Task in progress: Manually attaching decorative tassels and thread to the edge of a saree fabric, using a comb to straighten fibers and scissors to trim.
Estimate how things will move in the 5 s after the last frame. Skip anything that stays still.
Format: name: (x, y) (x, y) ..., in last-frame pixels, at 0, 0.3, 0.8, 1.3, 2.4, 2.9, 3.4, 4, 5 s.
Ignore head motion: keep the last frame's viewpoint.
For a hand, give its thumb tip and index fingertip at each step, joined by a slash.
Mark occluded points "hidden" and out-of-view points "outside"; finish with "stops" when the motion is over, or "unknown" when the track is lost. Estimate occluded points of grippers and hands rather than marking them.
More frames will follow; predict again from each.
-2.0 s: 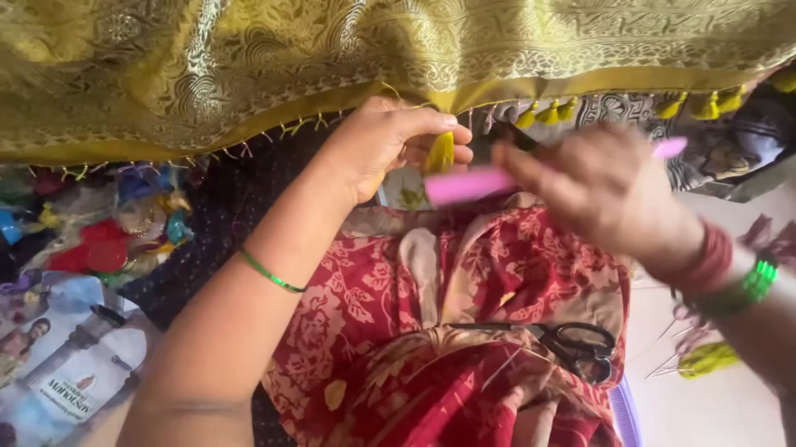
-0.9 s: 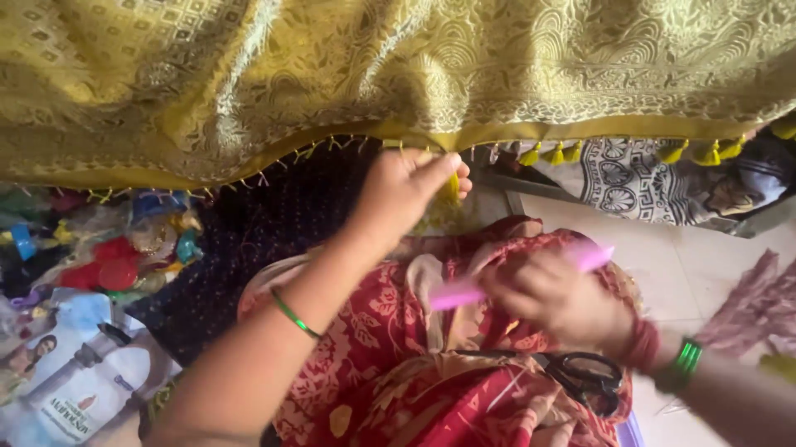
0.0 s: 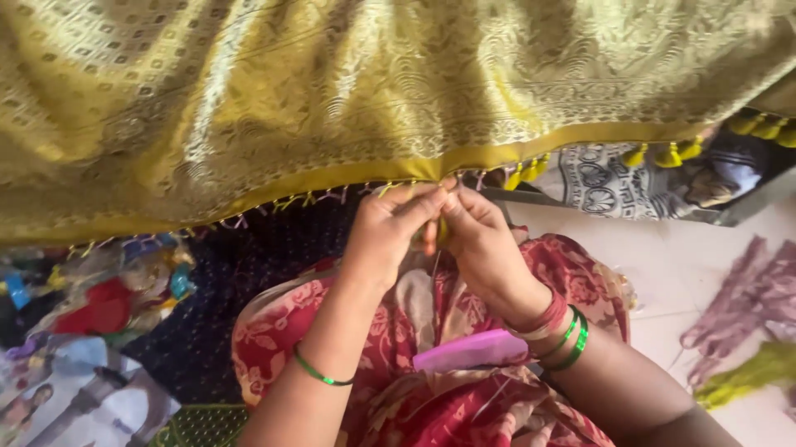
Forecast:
short yellow thread bundle with needle: (442, 228) (446, 218) (437, 193) (456, 211) (453, 203) (450, 199) (447, 205) (444, 211) (436, 213)
left hand: (438, 198)/(450, 188) (433, 199)/(436, 193) (432, 187)/(435, 183) (446, 193)/(460, 190) (451, 186)/(460, 183) (437, 186)/(450, 181) (430, 186)/(441, 181) (432, 186)/(445, 184) (428, 191)/(439, 189)
right hand: (453, 196)/(433, 208) (461, 223)/(457, 236) (780, 69)/(788, 59) (484, 244)/(469, 240) (479, 223)/(477, 209) (443, 241)/(453, 226) (445, 237)/(448, 227) (645, 258)/(628, 265) (505, 286)/(490, 239)

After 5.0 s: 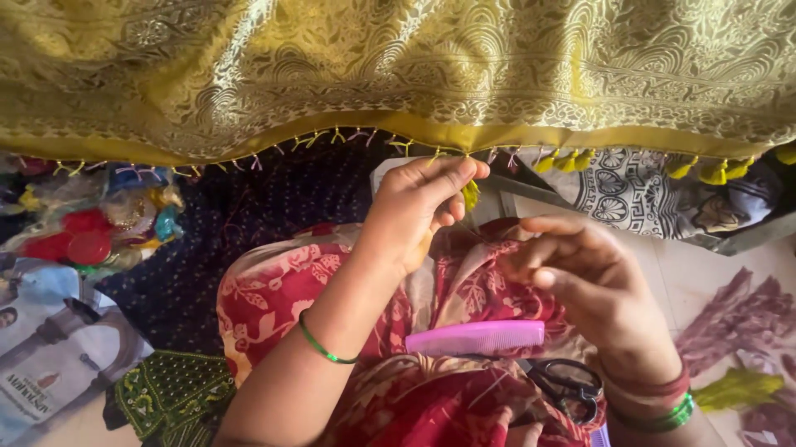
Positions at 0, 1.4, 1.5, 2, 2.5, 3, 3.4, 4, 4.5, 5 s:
short yellow thread bundle with needle: (470, 194) (476, 171) (463, 183) (471, 184) (453, 180) (458, 189) (468, 187) (470, 186) (463, 180) (469, 191)
left hand: (467, 169)/(478, 169) (471, 193)/(473, 167) (468, 189)/(467, 178) (461, 196)/(467, 181) (448, 183)/(447, 177) (462, 191)/(465, 186) (459, 200)/(461, 182) (454, 193)/(457, 184) (458, 190)/(458, 178) (457, 179)/(446, 171)
right hand: (535, 281)/(526, 230) (488, 144)/(477, 139) (466, 154)/(460, 142) (514, 188)/(512, 175) (450, 146)/(439, 146) (475, 163)/(479, 156) (515, 190)/(496, 181) (479, 162)/(470, 150) (482, 178)/(481, 174) (483, 177)/(479, 176)

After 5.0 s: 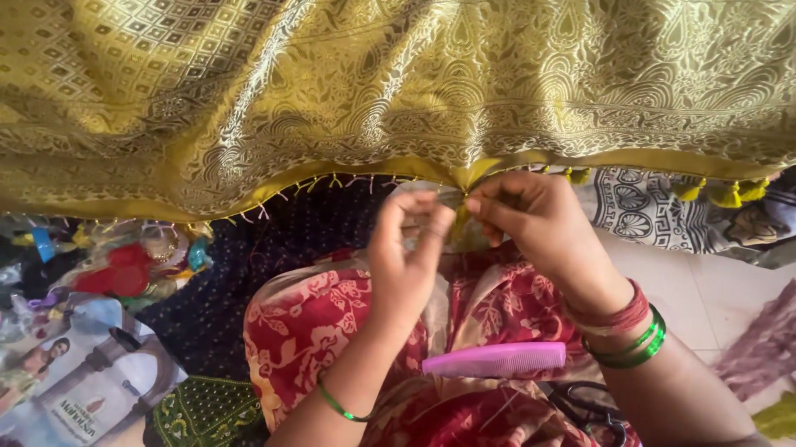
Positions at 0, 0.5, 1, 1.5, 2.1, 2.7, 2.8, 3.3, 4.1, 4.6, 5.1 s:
left hand: (446, 212)/(436, 204) (429, 211)/(426, 204) (458, 230)/(451, 227) (467, 231)/(466, 223) (446, 230)/(442, 228) (463, 241)/(460, 241) (458, 248)/(459, 244) (477, 253)/(462, 246) (448, 222)/(437, 223) (445, 216)/(438, 222) (464, 228)/(461, 217)
right hand: (473, 207)/(470, 205) (467, 211)/(466, 209) (466, 211)/(470, 200) (504, 240)/(490, 232) (474, 233)/(449, 216) (481, 221)/(485, 220) (486, 195)/(483, 189) (481, 241)/(474, 237) (489, 227)/(478, 213) (500, 227)/(484, 213) (486, 219)/(476, 206)

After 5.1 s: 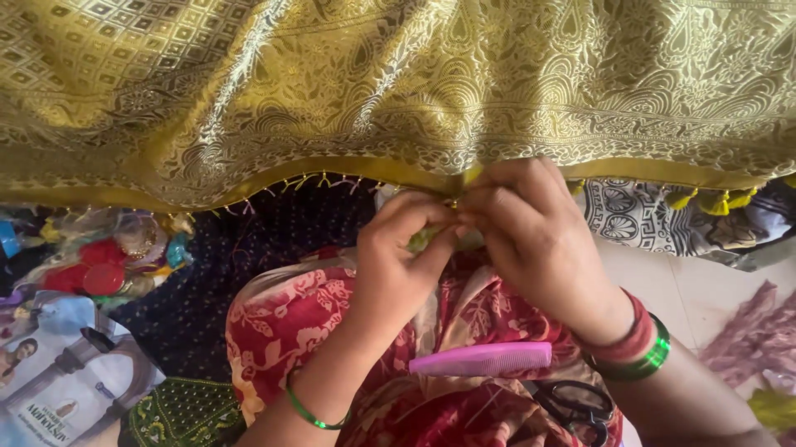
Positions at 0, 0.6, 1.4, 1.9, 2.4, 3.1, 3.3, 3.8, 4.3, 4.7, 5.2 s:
black-handled scissors: (547, 397) (547, 397) (547, 397) (547, 397) (547, 397) (577, 392) (558, 340) (536, 308) (574, 252) (526, 222) (519, 215)
short yellow thread bundle with needle: (450, 211) (462, 221) (477, 235) (472, 213) (437, 214) (438, 199) (432, 199) (421, 195) (430, 208) (435, 213) (435, 216)
left hand: (459, 228)/(455, 216) (452, 227)/(442, 219) (442, 219)/(441, 222) (449, 235)/(448, 228) (430, 240)/(426, 237) (426, 207)/(423, 209) (412, 213)/(408, 215) (397, 205)/(392, 194) (433, 196)/(442, 191) (432, 205)/(446, 209) (435, 203)/(443, 201)
right hand: (481, 219)/(471, 205) (469, 225)/(456, 202) (502, 222)/(508, 218) (486, 242)/(478, 233) (563, 375)/(554, 346) (603, 411)/(586, 412) (596, 406)/(583, 380) (562, 353)/(562, 329) (594, 316)/(618, 269) (598, 259)/(581, 227) (565, 258)/(574, 237)

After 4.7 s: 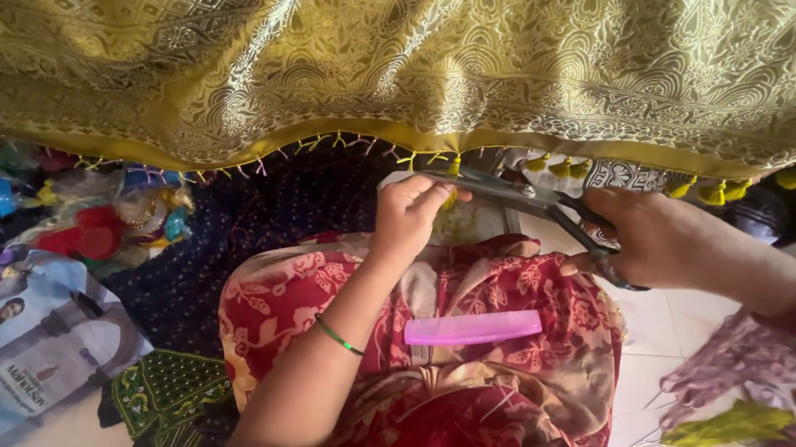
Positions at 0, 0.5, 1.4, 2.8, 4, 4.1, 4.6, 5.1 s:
black-handled scissors: (541, 205) (534, 199) (507, 383) stops
short yellow thread bundle with needle: (450, 195) (450, 199) (449, 202) (482, 261) (653, 397) (663, 445) (643, 389) (562, 338)
left hand: (449, 186)/(461, 191) (450, 185)/(458, 184) (440, 186)/(450, 184) (438, 174)/(439, 173) (368, 222)/(361, 212) (415, 233)/(410, 225) (513, 305)/(522, 299) (503, 310)/(510, 306)
right hand: (607, 246)/(592, 215) (576, 243)/(586, 224) (480, 217)/(469, 213) (489, 250)/(485, 234) (684, 387)/(681, 381) (690, 434)/(688, 426) (681, 393)/(675, 387) (636, 325)/(645, 321)

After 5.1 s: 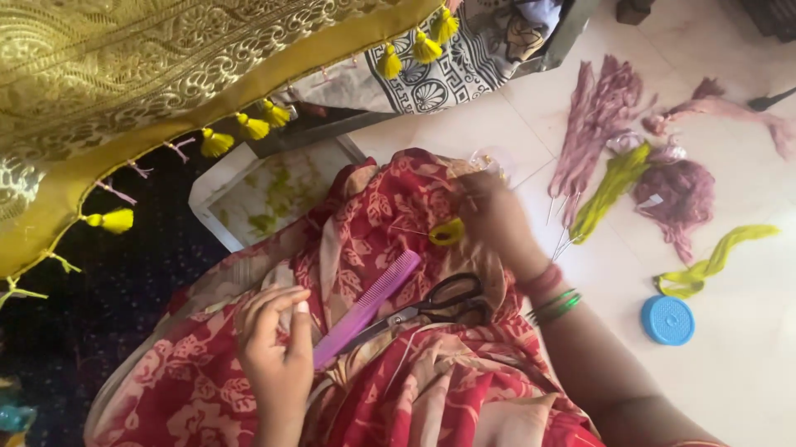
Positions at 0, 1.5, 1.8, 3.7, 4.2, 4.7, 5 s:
pink thread bundle with needle: hidden (554, 151) (542, 151) (349, 64) (365, 74) (347, 153) (300, 279)
left hand: (302, 302)/(303, 294) (329, 306)/(333, 297) (329, 303)/(331, 293) (327, 176)/(341, 189) (313, 183)/(345, 154) (289, 200)/(293, 147) (308, 194)/(328, 156)
right hand: (460, 196)/(465, 186) (524, 209)/(537, 200) (518, 207)/(528, 195) unknown

